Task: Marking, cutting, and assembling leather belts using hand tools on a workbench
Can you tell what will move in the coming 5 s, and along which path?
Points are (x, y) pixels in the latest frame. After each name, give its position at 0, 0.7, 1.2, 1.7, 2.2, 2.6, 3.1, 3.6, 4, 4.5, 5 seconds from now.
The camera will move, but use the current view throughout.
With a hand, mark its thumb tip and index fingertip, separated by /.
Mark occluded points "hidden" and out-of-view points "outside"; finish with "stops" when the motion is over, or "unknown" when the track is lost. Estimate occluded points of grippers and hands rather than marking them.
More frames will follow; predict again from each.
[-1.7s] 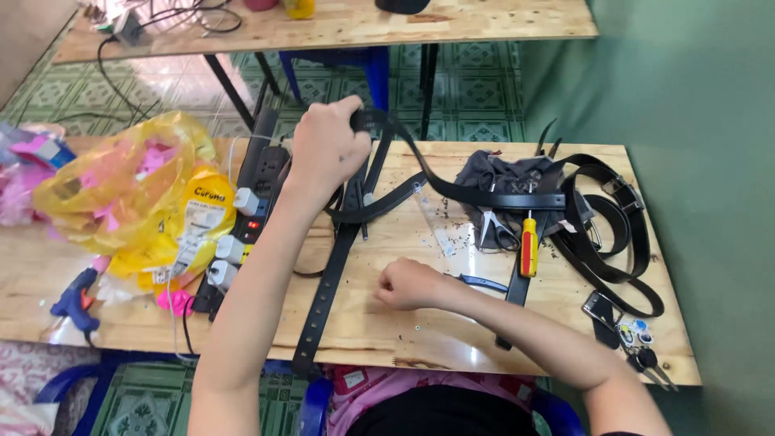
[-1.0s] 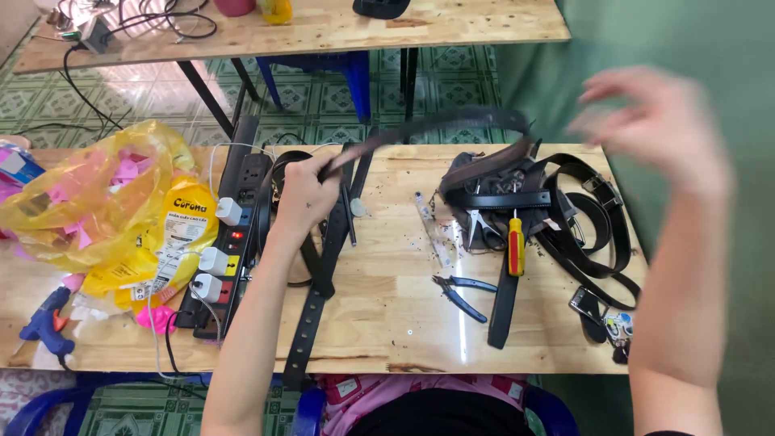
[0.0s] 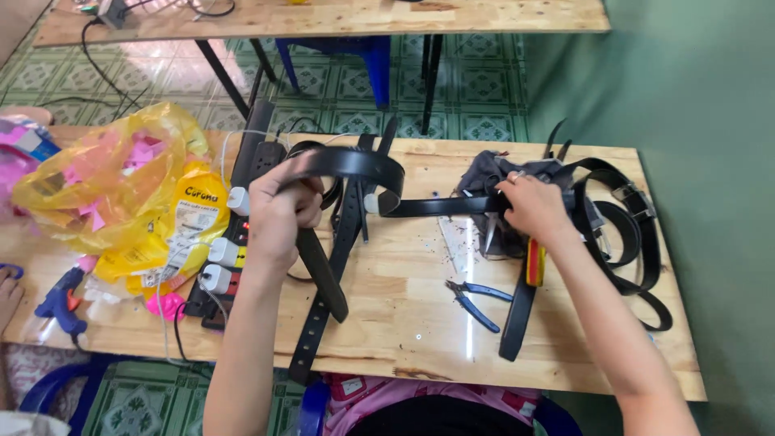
black leather belt strap without buckle: (390, 176) (462, 239) (458, 194) (431, 166) (423, 151) (420, 137) (455, 122) (402, 45) (459, 107) (455, 185) (461, 191)
left hand: (311, 180)/(321, 185) (272, 193)/(295, 187) (327, 298)/(333, 308) (392, 315)/(403, 290) (391, 247)/(406, 247) (402, 209)/(406, 198) (435, 171)/(428, 129) (439, 204)/(408, 119) (425, 244)/(423, 180) (443, 249)/(448, 217) (457, 274)/(454, 251)
right hand: (509, 213)/(503, 192) (651, 158)/(628, 170) (625, 123)/(634, 123) (541, 108)/(535, 119) (530, 153)/(504, 107) (508, 174)/(499, 142) (559, 207)/(556, 176) (543, 106)/(538, 92) (513, 121)/(518, 108) (483, 116)/(491, 98) (493, 196)/(466, 212)

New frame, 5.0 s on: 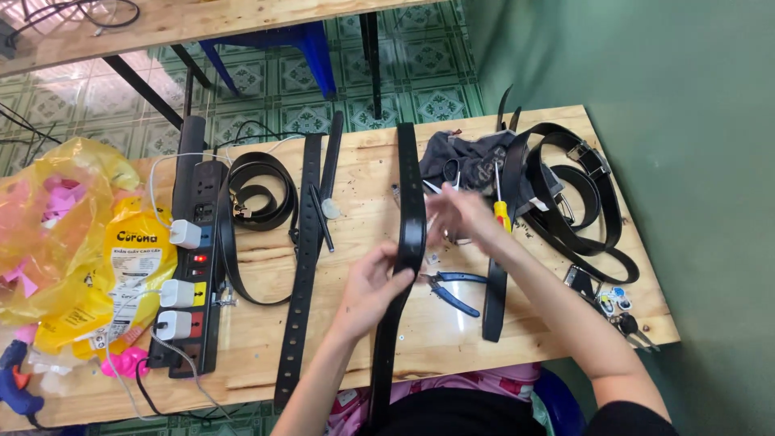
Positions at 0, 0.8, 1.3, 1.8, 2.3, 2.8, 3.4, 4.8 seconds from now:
black leather belt strap without buckle: (412, 188) (366, 169) (363, 189) (402, 206) (380, 190) (381, 182) (387, 172) (379, 200)
left hand: (422, 275)/(416, 252) (231, 370)/(245, 347) (262, 418)/(270, 413) (371, 338)/(370, 294) (387, 196)/(385, 195) (379, 193)/(382, 194) (380, 193)/(386, 187) (369, 195)/(368, 181)
right hand: (448, 184)/(424, 204) (387, 141)/(382, 130) (379, 170)/(374, 151) (404, 216)/(400, 202) (430, 233)/(437, 235) (426, 242)/(429, 230) (358, 100)/(363, 75) (443, 299)/(446, 284)

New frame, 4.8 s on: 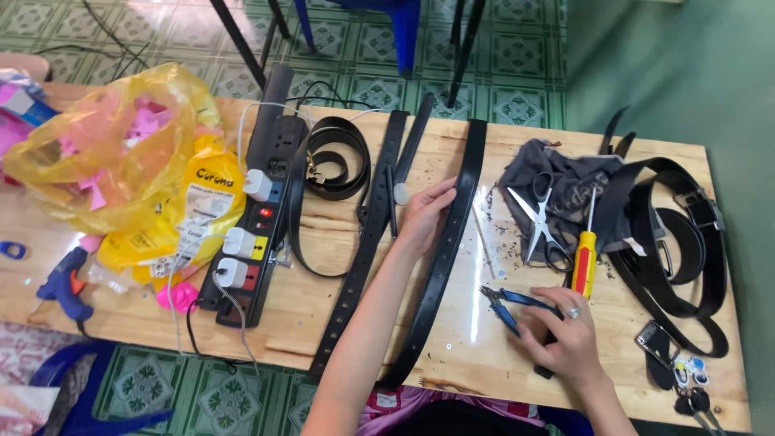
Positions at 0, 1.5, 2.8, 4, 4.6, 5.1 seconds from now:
black leather belt strap without buckle: (463, 200) (469, 185) (468, 193) (461, 190) (455, 188) (449, 185)
left hand: (455, 193)/(456, 177) (457, 196)/(460, 184) (470, 209)/(471, 202) (465, 203)/(463, 192) (446, 195)/(452, 192) (443, 190)/(446, 187)
right hand: (517, 325)/(525, 311) (478, 195)/(474, 195) (481, 184)/(482, 197) (470, 192)/(471, 198) (461, 199)/(460, 214) (455, 206)/(452, 222)

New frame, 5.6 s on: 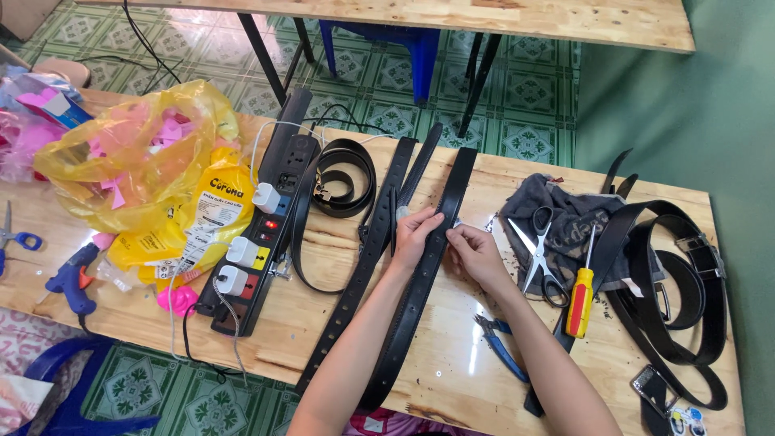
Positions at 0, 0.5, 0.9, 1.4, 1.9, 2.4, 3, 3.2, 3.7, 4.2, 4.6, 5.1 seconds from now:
black leather belt strap without buckle: (446, 212) (465, 212) (465, 216) (452, 219) (470, 222) (471, 208) (466, 222) (467, 225) (467, 224) (464, 227) (465, 225) (468, 221)
left hand: (443, 214)/(446, 209) (446, 220)/(451, 213) (458, 224)/(460, 206) (450, 222)/(453, 215) (462, 236)/(460, 225) (462, 220)/(461, 204) (464, 219)/(456, 217) (465, 218)/(457, 215) (467, 215)/(456, 214) (468, 213)/(455, 219) (466, 210)/(455, 219) (467, 213)/(458, 213)
right hand: (449, 231)/(445, 246) (474, 218)/(467, 227) (475, 217)/(470, 223) (453, 231)/(459, 241) (472, 228)/(478, 249) (455, 266)/(430, 235) (434, 288)/(415, 251) (435, 290)/(412, 252) (414, 381)/(383, 311) (357, 427)/(315, 390) (364, 420)/(339, 405) (403, 316)/(413, 318)

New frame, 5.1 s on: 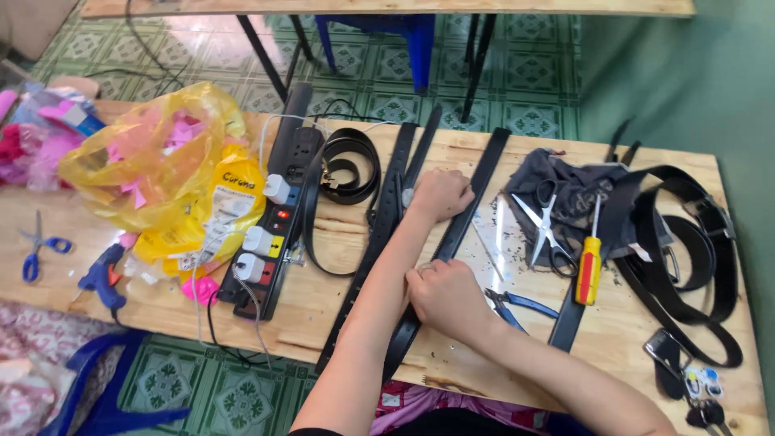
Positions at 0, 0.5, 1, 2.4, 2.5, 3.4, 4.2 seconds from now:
black leather belt strap without buckle: (472, 197) (473, 193) (472, 188) (461, 193) (463, 193) (453, 194) (470, 198)
black-handled scissors: (544, 225) (544, 225) (544, 225) (544, 225) (544, 225) (541, 223) (520, 223)
left hand: (470, 189)/(462, 191) (481, 212)/(458, 197) (478, 197)/(467, 188) (450, 193)/(464, 186) (451, 195)/(465, 185) (447, 185)/(454, 183) (466, 193)/(475, 186)
right hand: (413, 288)/(423, 291) (471, 280)/(475, 284) (496, 258)/(493, 261) (494, 253)/(493, 251) (489, 256)/(492, 252) (544, 235)/(553, 223) (535, 232)/(533, 217)

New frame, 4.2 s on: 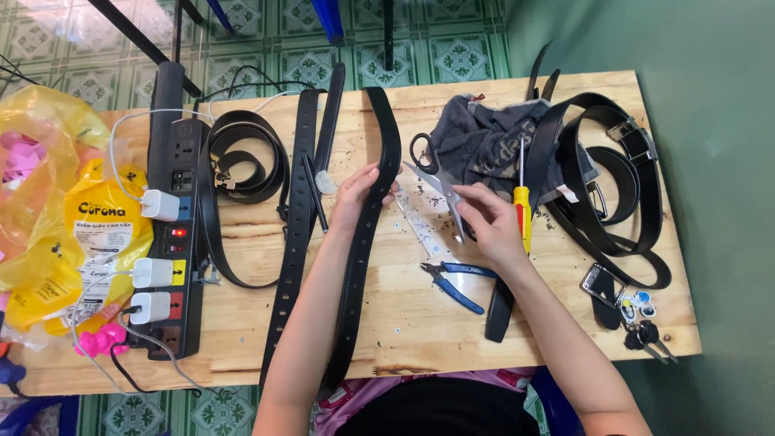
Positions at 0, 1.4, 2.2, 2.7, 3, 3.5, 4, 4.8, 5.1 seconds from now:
black leather belt strap without buckle: (385, 176) (403, 176) (410, 184) (412, 181) (400, 173) (388, 178) stops
black-handled scissors: (446, 190) (442, 195) (448, 204) (453, 201) (444, 189) (435, 183) (434, 182) (430, 189) (430, 198)
left hand: (379, 170)/(388, 160) (399, 195)/(399, 174) (412, 212)/(406, 184) (413, 209)/(405, 182) (396, 188)/(392, 173) (382, 168)/(390, 176) (384, 177)/(378, 155) (386, 171)/(390, 171) (388, 171)/(393, 175)
right hand: (457, 202)/(452, 187) (455, 212)/(450, 197) (458, 216)/(452, 202) (475, 212)/(463, 190) (469, 224)/(461, 202) (464, 208)/(447, 205) (463, 209)/(449, 200) (447, 219)/(446, 217) (444, 229)/(443, 233)

